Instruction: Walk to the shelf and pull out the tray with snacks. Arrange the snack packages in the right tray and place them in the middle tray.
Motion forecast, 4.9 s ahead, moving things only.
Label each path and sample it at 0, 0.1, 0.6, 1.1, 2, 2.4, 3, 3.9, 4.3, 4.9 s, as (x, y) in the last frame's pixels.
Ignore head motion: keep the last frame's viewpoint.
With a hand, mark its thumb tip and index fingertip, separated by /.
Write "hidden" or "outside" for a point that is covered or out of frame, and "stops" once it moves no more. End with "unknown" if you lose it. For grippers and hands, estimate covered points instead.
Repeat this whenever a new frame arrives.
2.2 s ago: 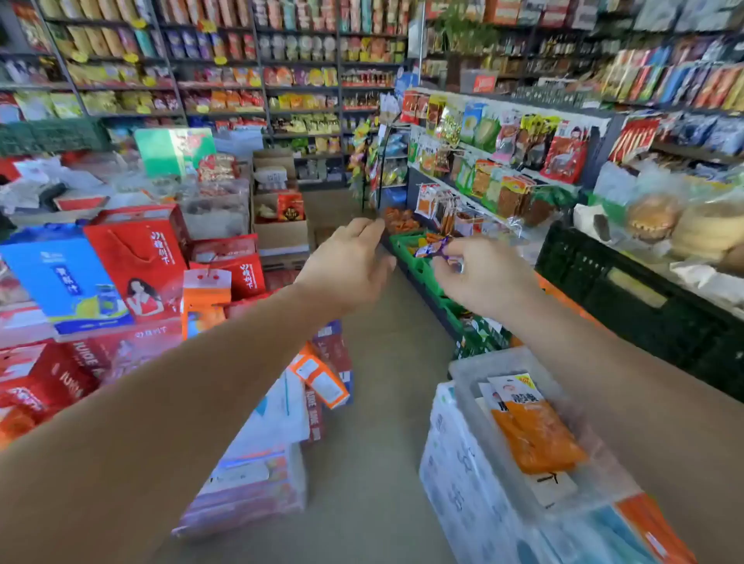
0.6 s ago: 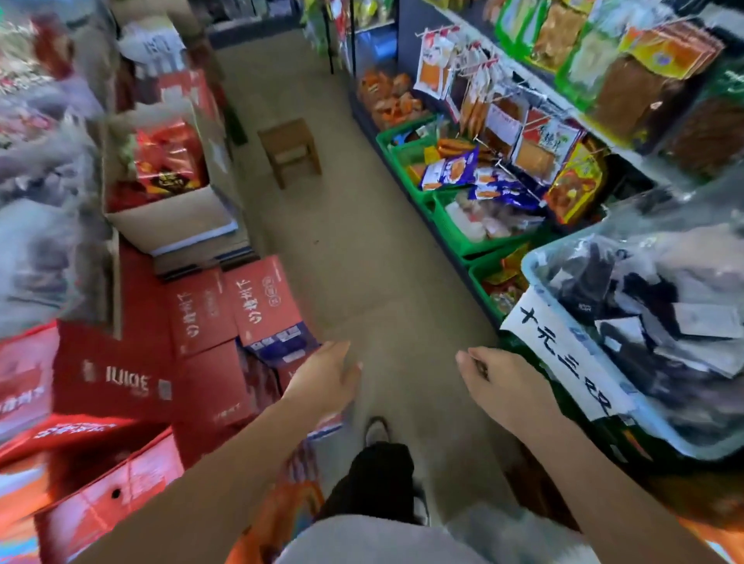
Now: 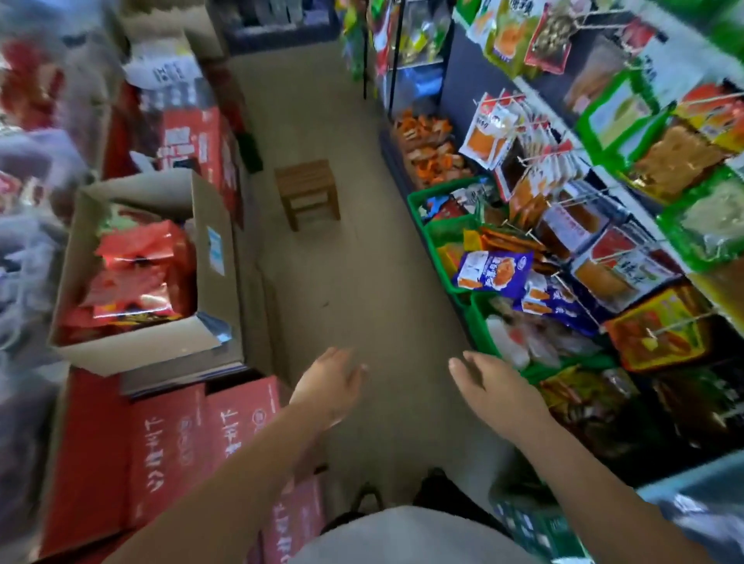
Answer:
clear plastic snack tray: (437, 165) (437, 165) (437, 165) (437, 165) (437, 165) (437, 165) (437, 165) (426, 165) (418, 162) (418, 176)
left hand: (361, 368)/(349, 355) (366, 326)/(355, 317) (344, 177)/(332, 179) (314, 76)/(306, 79) (366, 10)/(364, 14) (403, 17)/(408, 25) (408, 137)/(409, 144) (396, 155)/(398, 159) (392, 155)/(391, 157) (432, 154)/(443, 154)
right hand: (453, 361)/(464, 353) (453, 316)/(463, 315) (411, 152)/(415, 160) (360, 63)/(369, 82) (409, 14)/(407, 24) (429, 35)/(428, 44) (412, 141)/(412, 148) (402, 165)/(405, 169) (405, 155)/(401, 161) (421, 180)/(427, 183)

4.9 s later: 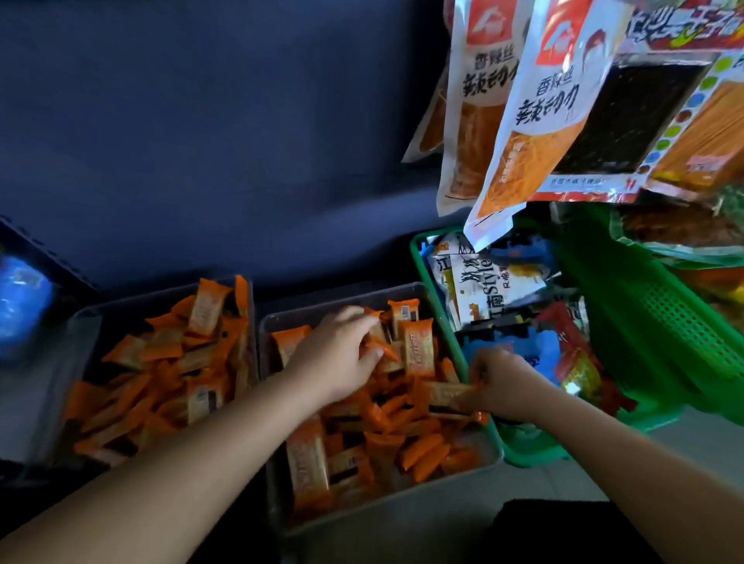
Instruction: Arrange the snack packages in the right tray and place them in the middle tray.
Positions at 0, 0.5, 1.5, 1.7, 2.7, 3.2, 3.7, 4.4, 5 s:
orange cracker packet: (451, 398) (455, 397) (451, 385) (451, 385) (451, 385) (451, 385) (451, 385) (433, 360) (467, 334)
left hand: (382, 346)/(377, 313) (335, 332)/(335, 312) (412, 330)/(401, 301) (427, 347)/(408, 298) (350, 347)/(340, 315) (426, 359)/(424, 328) (399, 340)/(414, 339) (338, 357)/(330, 354) (427, 374)/(413, 321)
right hand: (455, 401)/(475, 383) (460, 391)/(476, 375) (449, 323)/(456, 340) (449, 343)/(459, 348) (442, 337)/(445, 336) (454, 351)/(460, 350) (449, 375)/(452, 359) (429, 361)/(424, 327) (465, 330)/(463, 315)

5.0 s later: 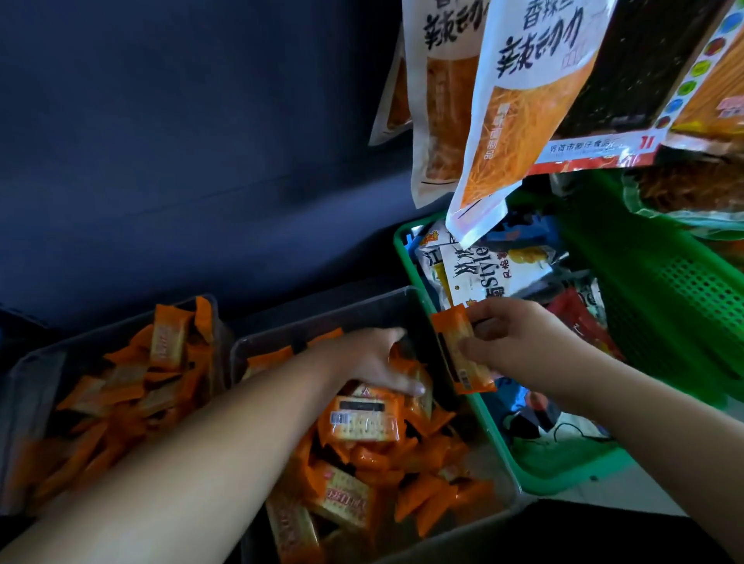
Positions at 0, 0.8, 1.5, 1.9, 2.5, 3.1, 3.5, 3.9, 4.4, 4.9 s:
orange cracker packet: (463, 350) (459, 358) (441, 353) (399, 359) (400, 335) (396, 338) (430, 326) (428, 334) (415, 331) (413, 336)
orange cracker packet: hidden hidden (334, 385) (335, 366) (335, 333) (378, 335) (423, 329) (422, 335) (410, 334) (409, 339)
orange cracker packet: hidden hidden hidden hidden hidden hidden (359, 361) (362, 354) (351, 342) (374, 328)
left hand: (424, 391)/(405, 327) (414, 412)/(419, 363) (330, 417)/(316, 370) (336, 373)/(322, 370) (345, 344)/(340, 337) (381, 340)/(380, 311) (352, 347)/(348, 315) (357, 361)/(355, 331) (363, 355)/(352, 317) (351, 307)/(364, 295)
right hand: (461, 342)/(457, 324) (464, 353)/(468, 337) (441, 342)/(446, 325) (397, 345)/(405, 339) (397, 309)/(393, 315) (388, 312)/(392, 308) (424, 327)/(438, 303) (423, 324)/(432, 305) (401, 331)/(415, 304) (410, 303)/(411, 300)

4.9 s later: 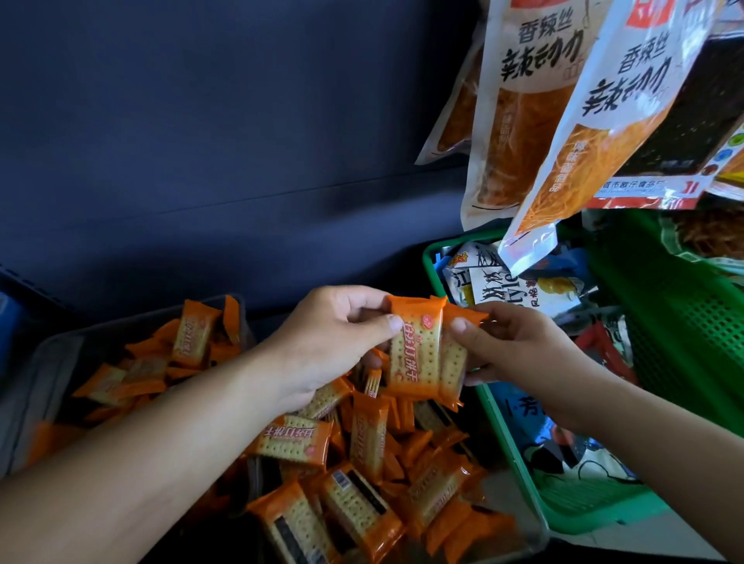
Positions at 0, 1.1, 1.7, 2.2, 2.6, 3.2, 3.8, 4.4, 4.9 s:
orange cracker packet: (455, 358) (542, 372) (531, 365) (435, 334) (429, 338) hidden hidden hidden hidden
orange cracker packet: (448, 361) (532, 377) (520, 368) (432, 342) (430, 345) hidden hidden hidden hidden
orange cracker packet: (415, 347) (528, 382) (515, 373) (431, 354) (432, 355) hidden hidden hidden hidden
orange cracker packet: hidden (439, 410) (437, 418) (382, 399) (380, 364) (398, 345) (434, 361) (438, 329) (451, 322)
orange cracker packet: hidden hidden hidden hidden hidden hidden (390, 329) (382, 325) (411, 325)
left hand: (393, 322)/(407, 311) (437, 418)/(425, 379) (420, 415)/(427, 401) (358, 396)/(370, 378) (360, 380)/(361, 366) (379, 380)/(373, 362) (395, 367)/(396, 329) (379, 333)/(381, 307) (400, 353)/(392, 291)
right hand: (453, 325)/(450, 321) (524, 373)/(534, 340) (516, 369)/(524, 334) (425, 359)/(438, 314) (431, 362)/(431, 322) (418, 349)/(414, 327) (411, 324)/(442, 333) (447, 324)/(447, 304) (447, 318)/(434, 304)

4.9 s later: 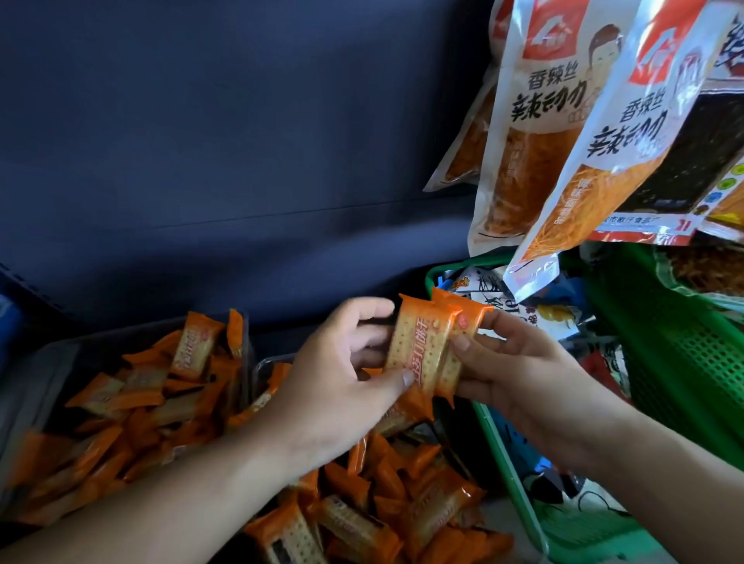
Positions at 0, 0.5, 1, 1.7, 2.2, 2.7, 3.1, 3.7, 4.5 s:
orange cracker packet: (458, 345) (451, 360) (458, 371) (502, 380) (497, 389) (497, 385) (518, 393) (507, 394) (505, 396)
orange cracker packet: (420, 347) (407, 346) (423, 383) (494, 385) (491, 392) (491, 388) (513, 396) (503, 398) (501, 399)
orange cracker packet: hidden hidden hidden hidden (401, 431) (437, 444) (410, 480) (410, 480) hidden
left hand: (408, 374)/(402, 312) (399, 341)/(411, 303) (399, 387)/(401, 335) (419, 413)/(416, 399) (406, 446)/(401, 420) (418, 401)/(417, 394) (444, 445)/(451, 413) (424, 380)/(417, 380) (431, 435)/(414, 409)
right hand: (455, 341)/(442, 326) (458, 349)/(451, 342) (460, 368)/(441, 359) (490, 362)/(498, 370) (493, 375)/(488, 370) (486, 368)/(493, 365) (511, 377)/(517, 369) (498, 379)/(501, 368) (499, 381)/(500, 373)

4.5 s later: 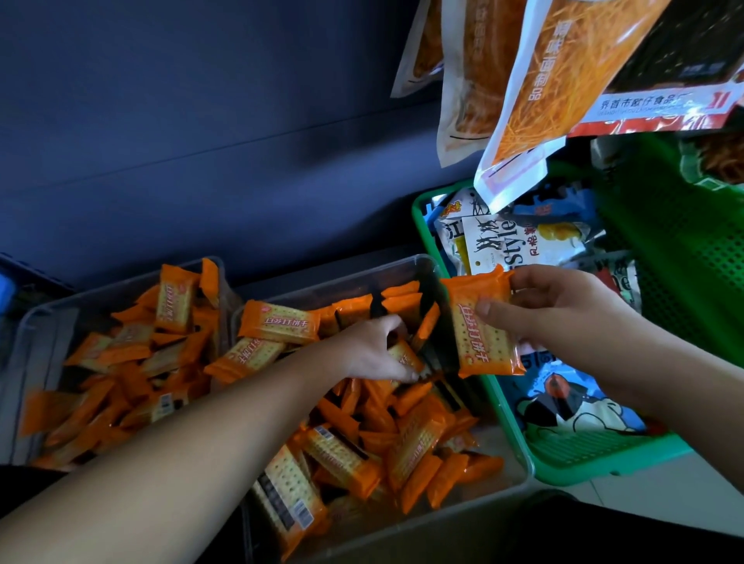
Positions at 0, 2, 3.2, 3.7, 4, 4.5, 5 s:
orange cracker packet: (485, 322) (486, 332) (428, 316) (419, 324) (415, 326) (407, 326) (395, 326)
orange cracker packet: (480, 326) (478, 335) (425, 329) (421, 339) (415, 345) (409, 346) (399, 347)
orange cracker packet: hidden hidden (366, 325) (329, 336) (310, 341) (374, 343) (433, 281)
orange cracker packet: hidden hidden hidden (312, 369) (293, 379) (341, 380) (309, 296)
left hand: (422, 368)/(406, 345) (420, 338)/(408, 329) (361, 319)/(356, 302) (330, 327)/(315, 308) (314, 333)/(296, 316) (344, 335)/(332, 317) (301, 282)/(312, 274)
right hand: (476, 306)/(481, 298) (473, 323)/(484, 306) (432, 335)/(432, 292) (418, 342)/(413, 297) (410, 338)/(415, 290) (401, 344)/(400, 312) (442, 277)/(464, 262)

